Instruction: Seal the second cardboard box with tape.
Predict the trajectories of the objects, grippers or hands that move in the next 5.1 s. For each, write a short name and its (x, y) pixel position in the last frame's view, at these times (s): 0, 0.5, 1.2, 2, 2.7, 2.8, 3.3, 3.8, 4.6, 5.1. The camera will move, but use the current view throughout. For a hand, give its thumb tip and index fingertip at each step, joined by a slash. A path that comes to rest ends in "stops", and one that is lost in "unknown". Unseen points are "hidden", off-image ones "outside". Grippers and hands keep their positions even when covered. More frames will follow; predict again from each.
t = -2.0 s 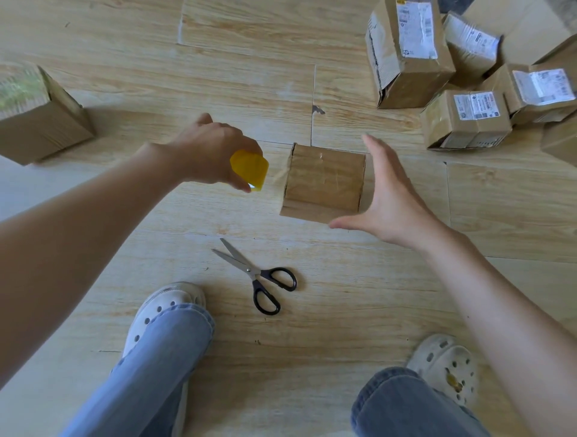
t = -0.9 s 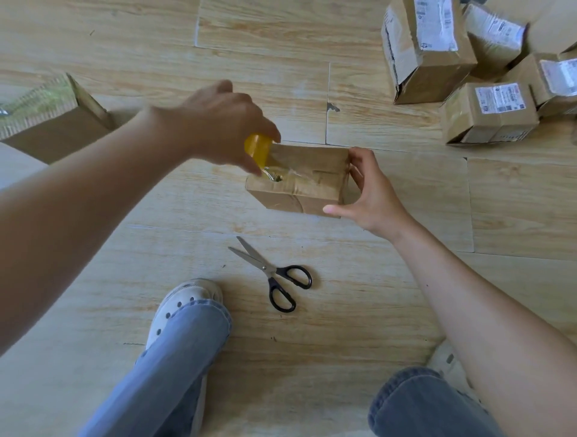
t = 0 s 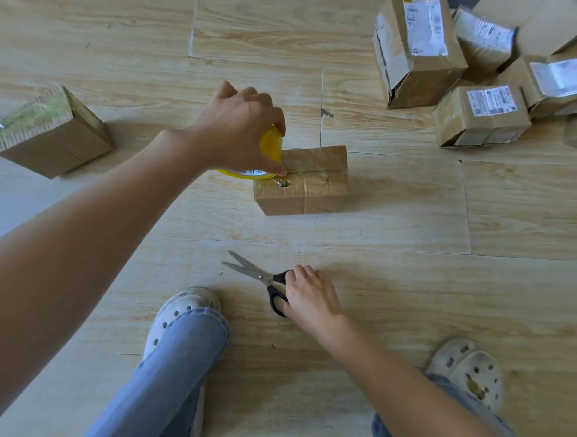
plain brown cardboard box: (302, 180) (302, 180) (302, 180) (302, 180) (302, 180) (302, 180) (302, 180) (306, 175) (301, 177) (293, 128)
yellowish roll of packing tape: (258, 157) (259, 157) (262, 159) (239, 149) (231, 155) (232, 156) (225, 161) (224, 193) (224, 202) (224, 202)
black-handled scissors: (269, 280) (316, 246) (318, 210) (297, 268) stops
left hand: (288, 170)/(281, 130) (292, 164)/(288, 131) (290, 168)/(288, 138) (267, 159)/(264, 125) (248, 183)/(248, 130) (248, 184)/(241, 115) (235, 191)/(226, 131) (250, 227)/(233, 197) (257, 161)/(255, 150) (233, 117)/(236, 94)
right hand: (287, 285)/(290, 274) (296, 275)/(304, 266) (308, 209)/(318, 235) (310, 279)/(315, 259) (274, 149)/(271, 162) (273, 156)/(271, 168) (308, 145)/(314, 156) (346, 143)/(345, 153) (352, 154)/(342, 155) (337, 106)/(339, 108)

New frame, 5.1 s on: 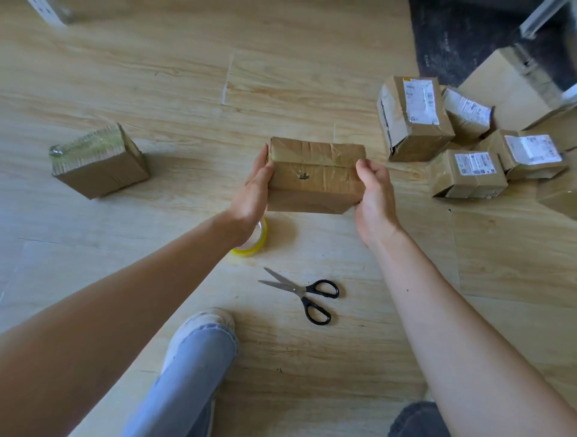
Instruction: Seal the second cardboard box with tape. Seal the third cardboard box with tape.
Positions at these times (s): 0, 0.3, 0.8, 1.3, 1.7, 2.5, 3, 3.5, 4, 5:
plain brown cardboard box: (316, 176) (226, 173) (75, 211) (81, 219) (83, 211) stops
small cardboard box with shipping label: (467, 174) (467, 174) (467, 174) (467, 174) (467, 174) (467, 174) (467, 174) (467, 174) (480, 172) (492, 157)
left hand: (269, 164)/(270, 145) (165, 155)/(164, 133) (20, 234)/(23, 228) (33, 249)/(49, 226) (51, 157)/(46, 143) outside outside (470, 156)/(438, 156) (468, 169)/(446, 173) (464, 123)/(421, 126)
right hand: (353, 162)/(355, 164) (257, 162)/(259, 150) (99, 219)/(118, 182) (120, 231)/(123, 196) (148, 178)/(157, 153) outside outside (522, 169)/(513, 171) (525, 179)/(510, 175) outside/(574, 172)

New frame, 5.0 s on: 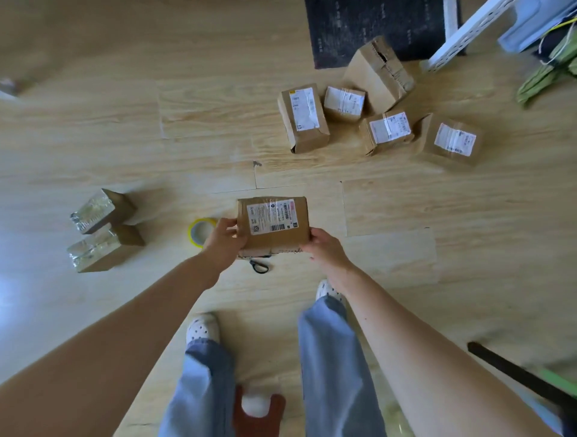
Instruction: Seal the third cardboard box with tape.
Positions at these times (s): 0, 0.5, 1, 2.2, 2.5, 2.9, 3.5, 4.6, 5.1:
yellowish roll of packing tape: (204, 232) (204, 232) (204, 232) (204, 232) (204, 232) (204, 232) (204, 231) (201, 248) (214, 257)
small cardboard box with shipping label: (273, 225) (243, 243) (255, 229) (253, 238) (249, 238) stops
left hand: (247, 229)/(240, 221) (224, 243)/(219, 236) (240, 230)/(236, 222) (225, 231)/(235, 228) (225, 231)/(232, 228) (219, 243)/(214, 230) (210, 242)/(212, 235) (209, 256)/(204, 258) (217, 257)/(210, 255)
right hand: (298, 241)/(296, 232) (265, 256)/(265, 246) (271, 237)/(275, 231) (270, 245)/(276, 224) (265, 239)/(274, 223) (267, 245)/(272, 223) (251, 245)/(252, 228) (219, 243)/(218, 243) (226, 249)/(226, 253)

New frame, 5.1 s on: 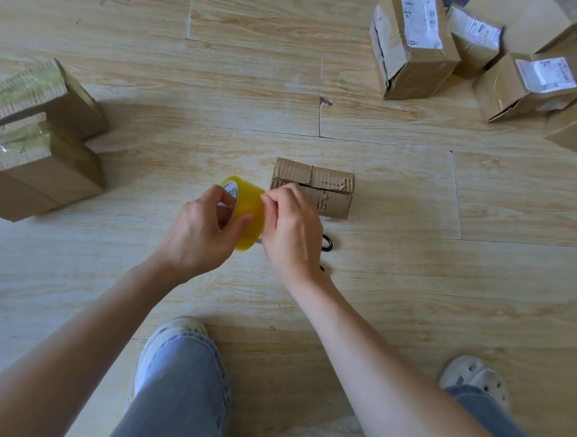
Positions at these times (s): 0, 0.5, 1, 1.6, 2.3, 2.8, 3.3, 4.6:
yellowish roll of packing tape: (242, 213) (249, 220) (240, 224) (233, 227) (220, 179) (234, 167) (235, 170) (241, 181)
left hand: (248, 214)/(235, 207) (255, 217)/(245, 212) (252, 204)/(241, 209) (243, 212)/(227, 229) (241, 169)/(225, 176) (253, 160)/(248, 154) (254, 163)/(250, 156) (269, 168)/(260, 164)
right hand: (274, 193)/(272, 204) (268, 202)/(272, 205) (261, 202)/(277, 183) (328, 174)/(331, 168) (370, 191)/(373, 191) (368, 196)/(370, 195) (366, 196)/(367, 194) (355, 185)/(349, 196)

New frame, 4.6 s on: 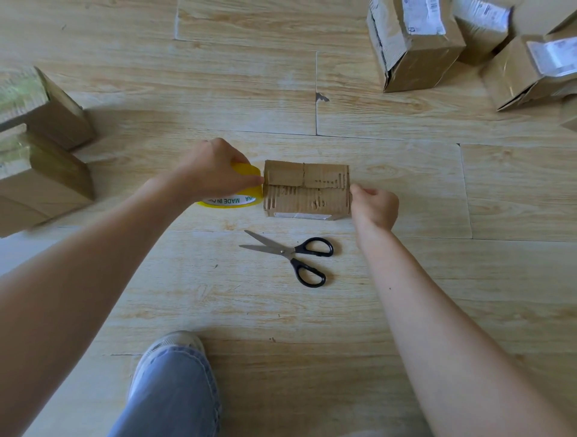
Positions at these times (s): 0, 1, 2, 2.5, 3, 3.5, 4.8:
yellowish roll of packing tape: (233, 187) (240, 196) (235, 194) (230, 189) (231, 190) (231, 190) (209, 203)
black-handled scissors: (291, 253) (291, 253) (290, 255) (287, 256) (269, 275) (253, 233) (274, 264)
left hand: (261, 172)/(252, 167) (250, 210)/(243, 174) (250, 211)/(243, 173) (242, 198)/(242, 171) (241, 195)/(243, 169) (242, 196)/(241, 168) (277, 173)/(233, 193)
right hand: (354, 186)/(348, 197) (266, 214)/(263, 154) (295, 278)/(300, 257) (304, 269)/(310, 246) (250, 287)/(270, 293) (244, 236)/(260, 255) (256, 271)/(284, 279)

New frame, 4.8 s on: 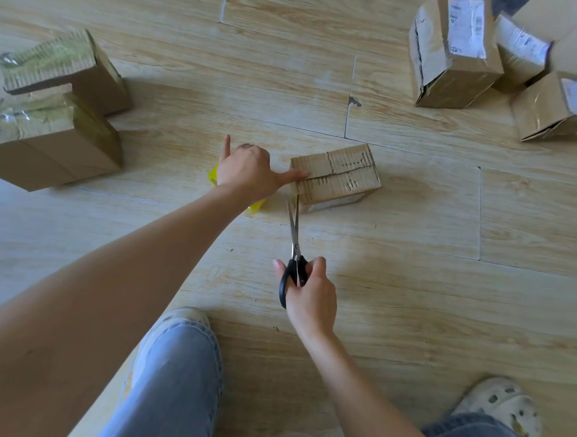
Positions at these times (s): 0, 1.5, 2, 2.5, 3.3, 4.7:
yellowish roll of packing tape: (236, 187) (236, 194) (243, 196) (255, 203) (260, 203) (251, 207)
black-handled scissors: (296, 256) (319, 270) stops
left hand: (307, 169)/(259, 182) (232, 210)/(236, 187) (255, 218)/(242, 200) (267, 230)/(252, 208) (277, 222)/(271, 201) (264, 193)/(222, 206)
right hand: (273, 260)/(298, 272) (263, 199)/(269, 173) (255, 200)/(263, 172) (273, 202)/(270, 197) (277, 196)/(277, 201) (357, 166)/(362, 160)

